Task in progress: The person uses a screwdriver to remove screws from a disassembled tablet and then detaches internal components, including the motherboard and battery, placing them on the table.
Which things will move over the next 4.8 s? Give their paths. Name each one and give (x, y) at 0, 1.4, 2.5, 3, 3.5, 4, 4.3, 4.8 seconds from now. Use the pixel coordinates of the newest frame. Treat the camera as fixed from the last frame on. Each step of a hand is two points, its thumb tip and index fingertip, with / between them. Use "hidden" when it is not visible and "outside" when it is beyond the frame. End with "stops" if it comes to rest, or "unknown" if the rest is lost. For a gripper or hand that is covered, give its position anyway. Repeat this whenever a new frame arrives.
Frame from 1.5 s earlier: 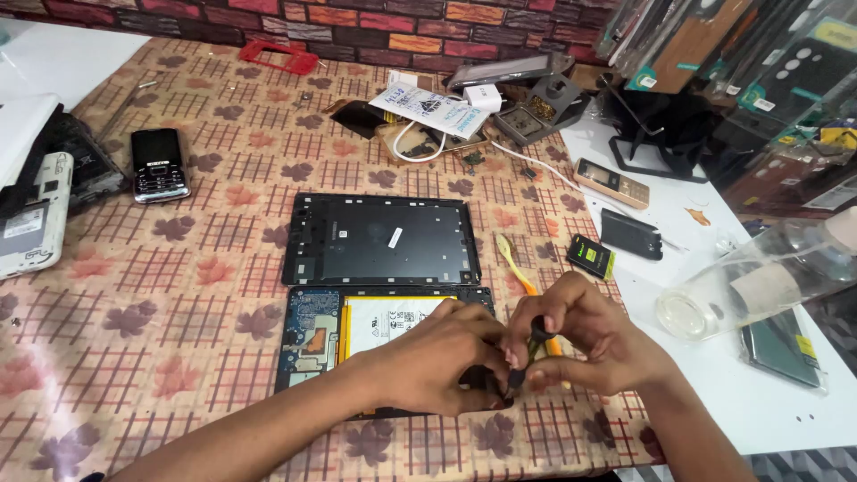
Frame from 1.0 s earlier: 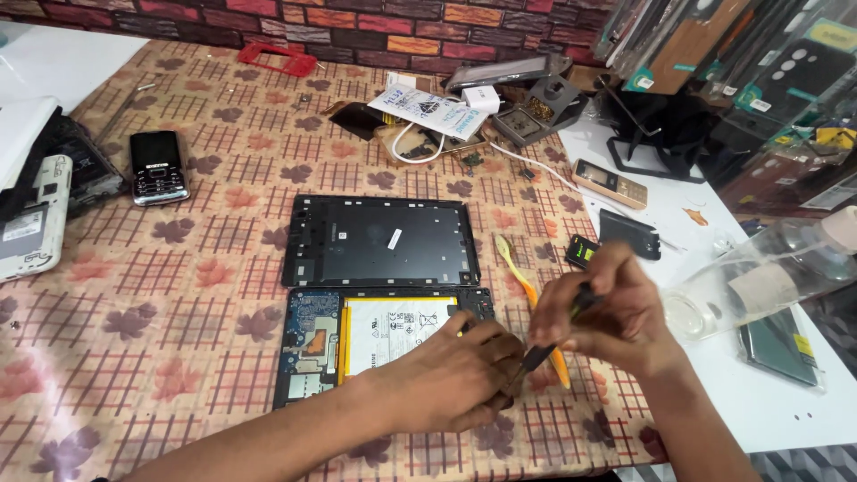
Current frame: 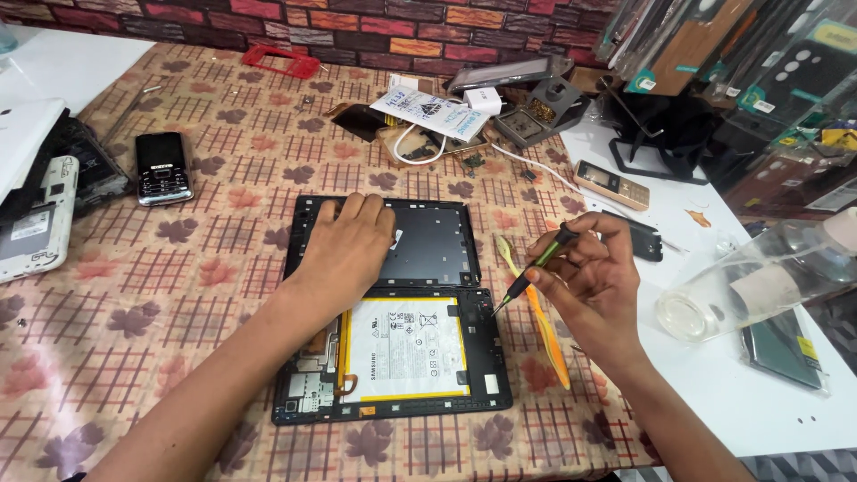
black and green screwdriver: (536, 268) (540, 265) (533, 278) (529, 279) (529, 278) (535, 282) (534, 283) (535, 290)
left hand: (367, 244)/(378, 229) (487, 421)/(502, 277) (471, 400)/(501, 377) (451, 321)/(450, 318) (457, 343)/(468, 331) (488, 415)/(507, 295) (489, 419)/(516, 293) (493, 423)/(502, 350)
right hand: (535, 273)/(571, 233) (546, 257)/(571, 220) (530, 286)/(529, 237) (524, 291)/(515, 239) (522, 288)/(517, 239) (520, 285)/(517, 262) (528, 287)/(517, 261) (526, 298)/(517, 276)

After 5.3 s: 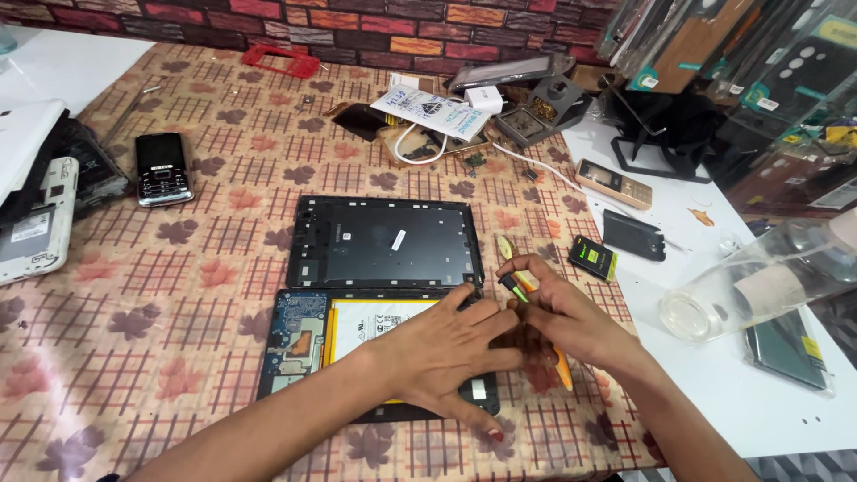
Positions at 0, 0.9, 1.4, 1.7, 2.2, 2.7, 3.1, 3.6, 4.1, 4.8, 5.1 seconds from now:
black and green screwdriver: (521, 296) (517, 307) (563, 259) (535, 286) (551, 265) (499, 333) (505, 331) (540, 322) (548, 322) (397, 265) (387, 277)
opened tablet with exposed battery: (379, 355) (379, 356) (379, 356) (379, 356) (379, 356) (401, 375) (410, 376) (419, 372) stops
black tablet back cover: (386, 244) (386, 244) (386, 244) (386, 244) (386, 244) (386, 244) (386, 244) (404, 253) (406, 256) (397, 257) (397, 257)
black plastic speaker cover strip: (479, 376) (482, 343) (527, 287) (524, 297) (524, 254) stops
left hand: (494, 434)/(505, 358) (481, 422)/(492, 318) (400, 302)/(382, 275) (304, 316)/(306, 269) (307, 296)/(322, 266) (362, 285)/(378, 280) (335, 276)/(344, 275) (361, 300)/(372, 296) (365, 310)/(376, 303) (323, 313)/(338, 289) (333, 324)/(339, 291)
right hand: (525, 311)/(501, 273) (498, 324)/(491, 270) (547, 275)/(551, 226) (507, 317)/(514, 258) (538, 283)/(536, 232) (480, 346)/(467, 321) (485, 345)/(476, 322) (523, 332)/(501, 313) (532, 336)/(514, 311) (393, 277)/(415, 214) (380, 296)/(399, 238)

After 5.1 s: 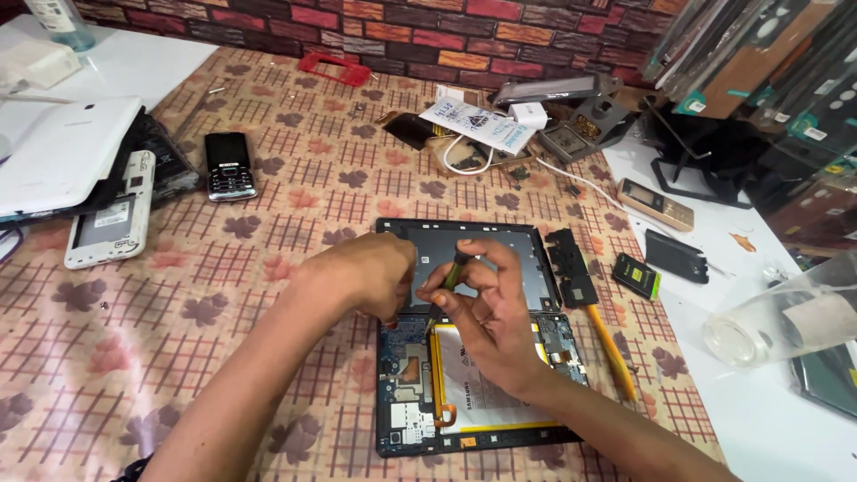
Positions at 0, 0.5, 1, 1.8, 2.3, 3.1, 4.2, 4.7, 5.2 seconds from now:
black and green screwdriver: (449, 283) (443, 291) (432, 296) (436, 302) (440, 299) (441, 298) (508, 239) (410, 271) (406, 271)
left hand: (387, 324)/(393, 292) (403, 335)/(399, 307) (406, 337)/(404, 319) (404, 330)/(406, 311) (405, 333)/(407, 315) (406, 336)/(412, 309) (422, 276)/(425, 267) (373, 316)/(375, 289) (373, 313)/(377, 289)
right hand: (440, 300)/(463, 245) (436, 309)/(457, 256) (440, 303)/(445, 264) (440, 317)/(447, 271) (443, 317)/(452, 270) (433, 335)/(460, 269) (503, 246)/(562, 213) (409, 285)/(435, 232) (404, 282)/(429, 229)

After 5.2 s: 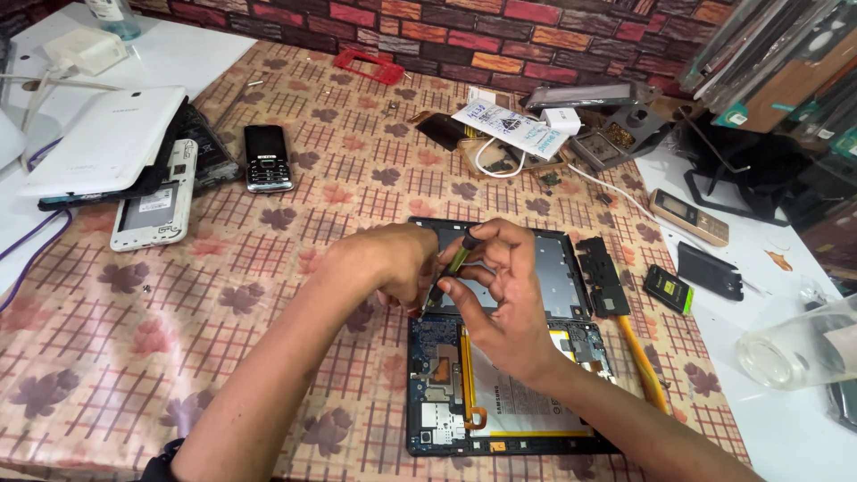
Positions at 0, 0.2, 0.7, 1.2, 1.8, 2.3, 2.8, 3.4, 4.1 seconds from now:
right hand: (446, 285)/(476, 233) (445, 287)/(474, 237) (445, 288)/(474, 241) (443, 292)/(472, 244) (442, 286)/(468, 235) (443, 287)/(457, 243) (447, 291)/(463, 237) (439, 301)/(459, 248) (456, 291)/(478, 239)

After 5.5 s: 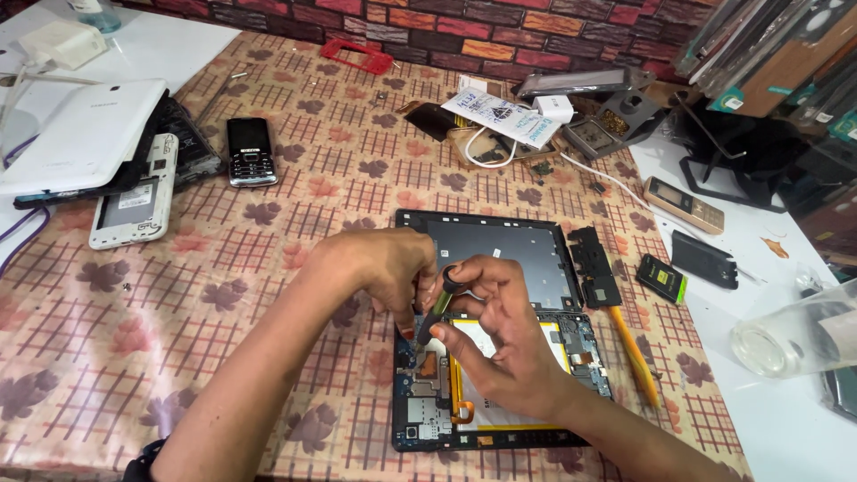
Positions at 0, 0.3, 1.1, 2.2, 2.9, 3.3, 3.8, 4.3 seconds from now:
black and green screwdriver: (435, 311) (436, 307) (438, 317) (434, 325) (474, 265) (500, 252) (444, 301) (494, 245)
left hand: (404, 336)/(412, 308) (405, 338)/(415, 310) (402, 334)/(410, 314) (399, 325)/(411, 308) (417, 326)/(436, 308) (430, 291)/(440, 283) (407, 335)/(418, 321) (447, 283)/(455, 276)
right hand: (438, 333)/(456, 275) (439, 328)/(459, 269) (429, 335)/(448, 285) (426, 343)/(439, 291) (470, 282)/(506, 229) (489, 271)/(542, 223) (441, 320)/(465, 264) (486, 265)/(530, 222)

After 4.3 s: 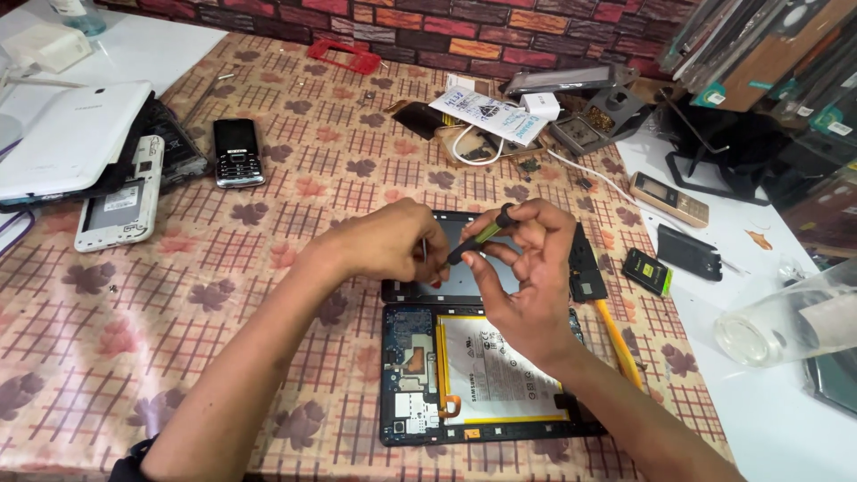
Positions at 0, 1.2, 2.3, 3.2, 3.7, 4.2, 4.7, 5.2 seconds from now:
black and green screwdriver: (475, 240) (411, 331) (416, 326) (409, 327) (411, 322) (430, 305) (495, 231) (485, 268)
left hand: (432, 279)/(441, 272) (420, 257)/(437, 241) (403, 295)/(426, 266) (394, 298)/(424, 267) (394, 300)/(424, 268) (401, 305)/(414, 299) (442, 278)/(461, 265) (440, 255)/(454, 249)
right hand: (468, 259)/(510, 215) (405, 360)/(425, 297) (420, 333)/(429, 287) (408, 355)/(415, 295) (417, 348)/(427, 292) (436, 317)/(463, 260) (495, 243)/(537, 196) (481, 285)/(515, 233)

